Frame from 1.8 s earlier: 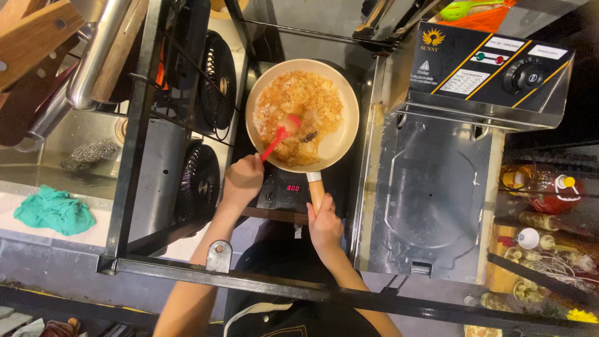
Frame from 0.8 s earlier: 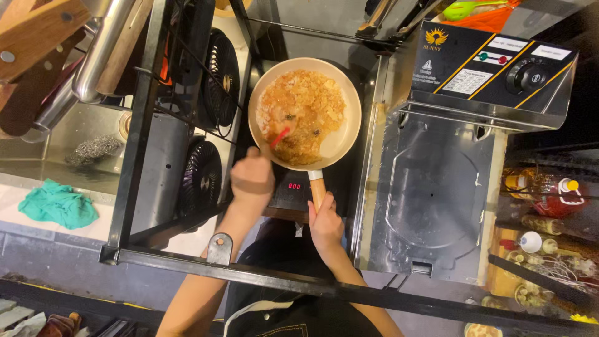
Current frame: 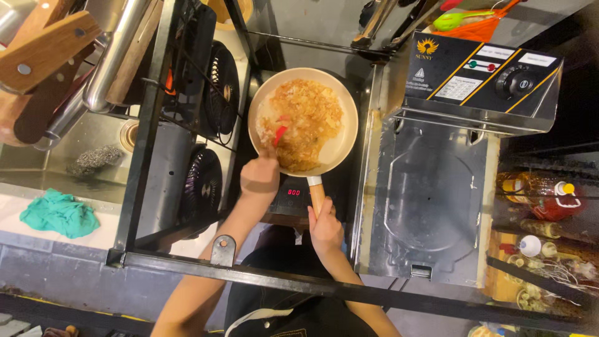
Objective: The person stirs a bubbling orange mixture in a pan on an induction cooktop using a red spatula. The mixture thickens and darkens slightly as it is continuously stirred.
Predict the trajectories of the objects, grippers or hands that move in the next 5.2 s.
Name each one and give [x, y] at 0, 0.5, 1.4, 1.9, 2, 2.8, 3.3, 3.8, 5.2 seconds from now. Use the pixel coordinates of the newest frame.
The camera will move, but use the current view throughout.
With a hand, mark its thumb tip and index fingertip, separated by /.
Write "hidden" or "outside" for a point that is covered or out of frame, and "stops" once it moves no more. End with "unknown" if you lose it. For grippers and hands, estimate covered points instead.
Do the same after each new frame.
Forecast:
red spatula: [279, 136] [283, 129] [291, 117] [297, 116] [301, 117] [277, 134] [277, 146] [276, 159] [317, 161]
left hand: [269, 161]/[267, 142] [265, 153]/[266, 148] [268, 136]/[268, 137] [278, 145]/[277, 147] [283, 142]/[283, 144] [264, 161]/[264, 152] [271, 105]/[264, 113] [269, 148]/[265, 140] [301, 181]/[302, 165]

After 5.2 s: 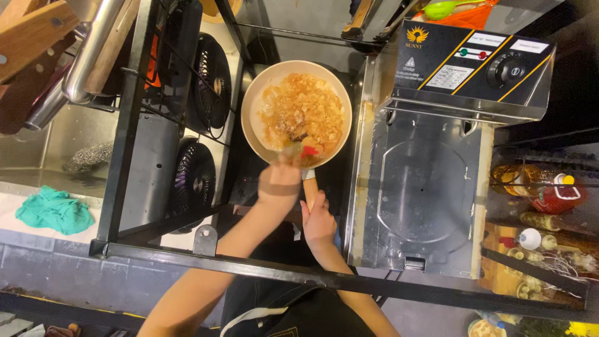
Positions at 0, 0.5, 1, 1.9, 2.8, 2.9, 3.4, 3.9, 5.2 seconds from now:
red spatula: [307, 153] [292, 116] [270, 116] [281, 133] [277, 133] [275, 140] [292, 145] [299, 121] [317, 92]
left hand: [291, 173]/[292, 157] [286, 132]/[281, 128] [261, 142]/[258, 138] [264, 153]/[267, 146] [260, 158]/[265, 143] [258, 164]/[264, 143] [280, 176]/[280, 148] [284, 147]/[286, 144] [300, 116]/[302, 114]

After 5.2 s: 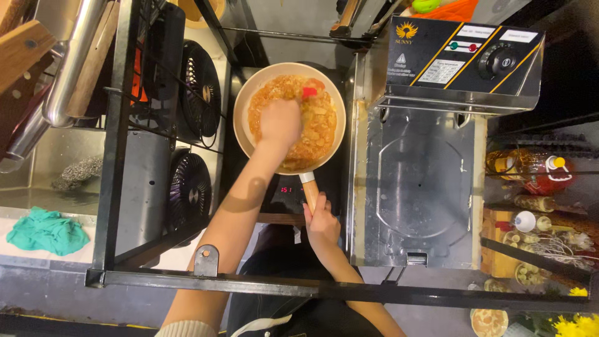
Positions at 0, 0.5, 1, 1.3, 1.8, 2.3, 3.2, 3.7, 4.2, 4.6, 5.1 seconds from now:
red spatula: [308, 93] [306, 84] [295, 92] [304, 102] [299, 102] [258, 87] [331, 115] [297, 122] [286, 120] [281, 143] [288, 137]
left hand: [292, 118]/[293, 116] [289, 100]/[285, 95] [282, 100]/[276, 98] [291, 117]/[289, 113] [286, 113]/[286, 110] [243, 97]/[236, 95] [320, 98]/[318, 94] [282, 120]/[281, 119] [265, 128]/[267, 123] [262, 167]/[271, 149] [267, 163]/[276, 142]

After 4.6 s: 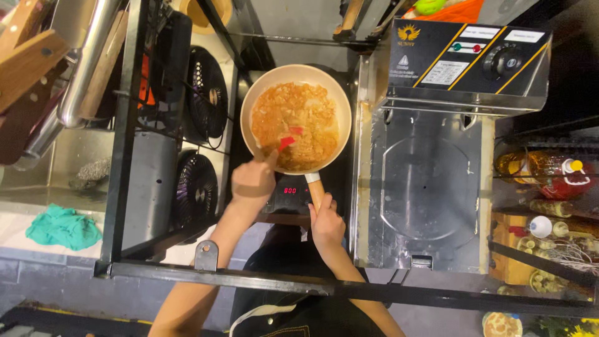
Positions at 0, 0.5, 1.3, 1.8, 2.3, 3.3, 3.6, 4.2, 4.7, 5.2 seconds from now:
red spatula: [285, 143] [292, 137] [291, 141] [288, 127] [303, 110] [315, 133] [318, 109] [306, 118] [306, 109] [304, 159]
left hand: [267, 167]/[275, 149] [271, 163]/[281, 142] [270, 161]/[278, 142] [271, 155]/[273, 149] [282, 138]/[289, 121] [303, 150]/[304, 143] [302, 131]/[302, 130] [291, 137]/[291, 138] [286, 133]/[286, 136] [285, 172]/[291, 161]

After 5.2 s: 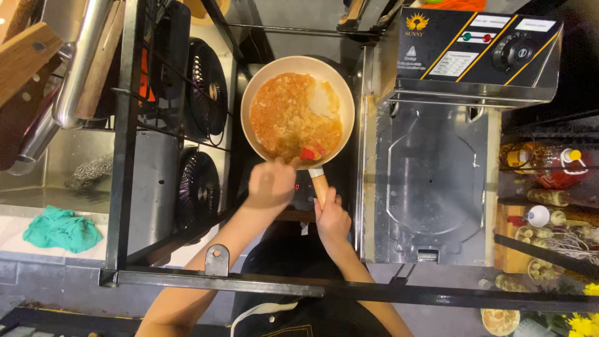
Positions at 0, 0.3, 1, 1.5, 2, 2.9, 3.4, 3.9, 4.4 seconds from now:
red spatula: [307, 154] [304, 142] [294, 138] [296, 131] [303, 134] [293, 128] [298, 110] [280, 137] [284, 132]
left hand: [287, 168]/[294, 157] [280, 159]/[292, 141] [276, 162]/[284, 144] [283, 155]/[285, 139] [289, 151]/[291, 144] [276, 153]/[280, 145] [280, 138]/[277, 142] [266, 160]/[272, 141] [266, 155]/[271, 139]

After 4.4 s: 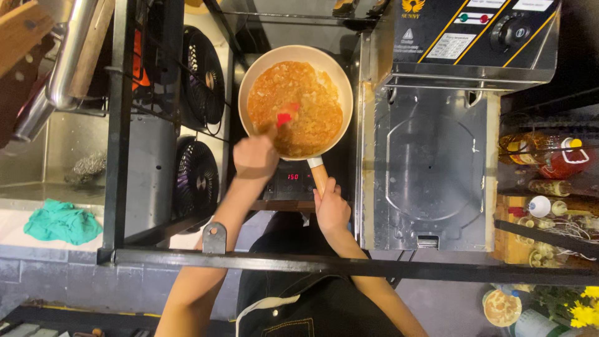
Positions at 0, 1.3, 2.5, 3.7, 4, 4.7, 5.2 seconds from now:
red spatula: [283, 120] [264, 97] [278, 86] [309, 91] [288, 115] [282, 128] [283, 128]
left hand: [265, 143]/[270, 128] [257, 123]/[258, 110] [267, 110]/[266, 104] [294, 116]/[296, 110] [276, 130]/[278, 119] [275, 166]/[274, 139] [277, 167]/[274, 138]

